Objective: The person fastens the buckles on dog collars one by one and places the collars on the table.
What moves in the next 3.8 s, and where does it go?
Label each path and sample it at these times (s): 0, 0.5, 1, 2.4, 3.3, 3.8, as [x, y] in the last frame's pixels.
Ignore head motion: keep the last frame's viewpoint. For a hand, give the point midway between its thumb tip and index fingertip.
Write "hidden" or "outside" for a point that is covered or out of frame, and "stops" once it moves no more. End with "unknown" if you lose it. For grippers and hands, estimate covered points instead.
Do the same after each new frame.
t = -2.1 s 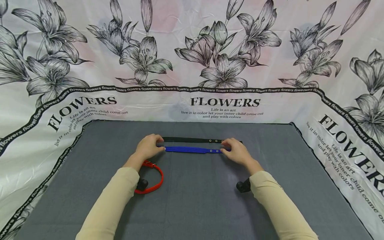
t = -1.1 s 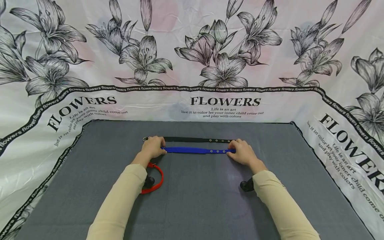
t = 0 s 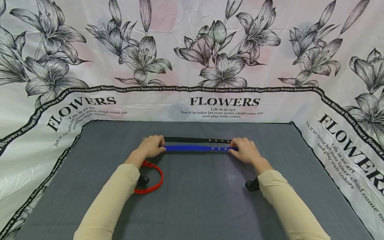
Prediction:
blue dog collar: [193, 148] [193, 146] [193, 147] [191, 148] [191, 159] [191, 165]
left hand: [168, 148] [167, 147] [163, 147] [159, 144] [158, 137] [162, 135]
right hand: [233, 148] [232, 148] [234, 150] [232, 146] [230, 138] [231, 135]

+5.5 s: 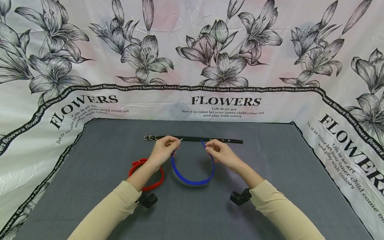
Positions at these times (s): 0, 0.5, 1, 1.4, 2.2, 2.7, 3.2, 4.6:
left hand: [183, 141] [190, 144] [193, 147] [195, 150] [194, 148] [196, 149] [193, 145] [194, 150]
right hand: [209, 148] [202, 151] [200, 153] [200, 153] [199, 153] [197, 153] [199, 154] [200, 148]

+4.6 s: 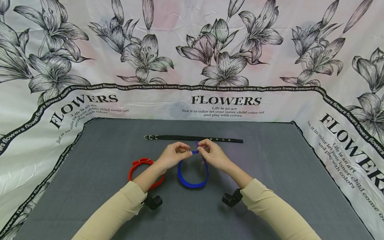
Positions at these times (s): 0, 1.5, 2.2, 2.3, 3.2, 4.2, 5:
blue dog collar: [193, 185] [190, 184] [189, 183] [189, 183] [189, 182] [187, 176] [188, 180]
left hand: [194, 150] [195, 150] [193, 147] [192, 145] [191, 144] [183, 137] [190, 144]

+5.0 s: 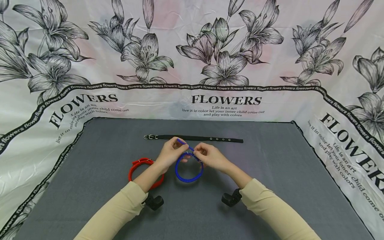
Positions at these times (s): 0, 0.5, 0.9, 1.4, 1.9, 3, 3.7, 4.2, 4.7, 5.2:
blue dog collar: [188, 180] [188, 179] [187, 178] [186, 176] [186, 176] [187, 172] [189, 173] [188, 176] stops

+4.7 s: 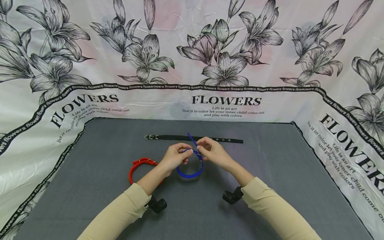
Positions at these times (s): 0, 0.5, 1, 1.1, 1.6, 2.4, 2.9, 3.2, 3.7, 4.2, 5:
right hand: [200, 146] [200, 147] [198, 141] [198, 141] [202, 143] [203, 152] [200, 154] [199, 149] [201, 150] [200, 150] [201, 155]

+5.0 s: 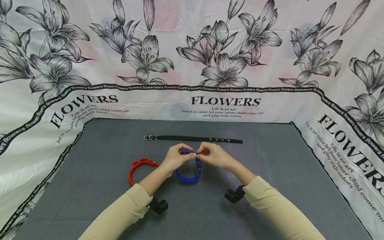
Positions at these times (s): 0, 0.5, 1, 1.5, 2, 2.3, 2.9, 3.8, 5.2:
left hand: [197, 152] [194, 146] [192, 148] [191, 155] [190, 157] [190, 158] [190, 159] [177, 138] [161, 139]
right hand: [201, 155] [198, 154] [201, 154] [201, 156] [201, 157] [200, 157] [200, 159] [216, 141] [230, 140]

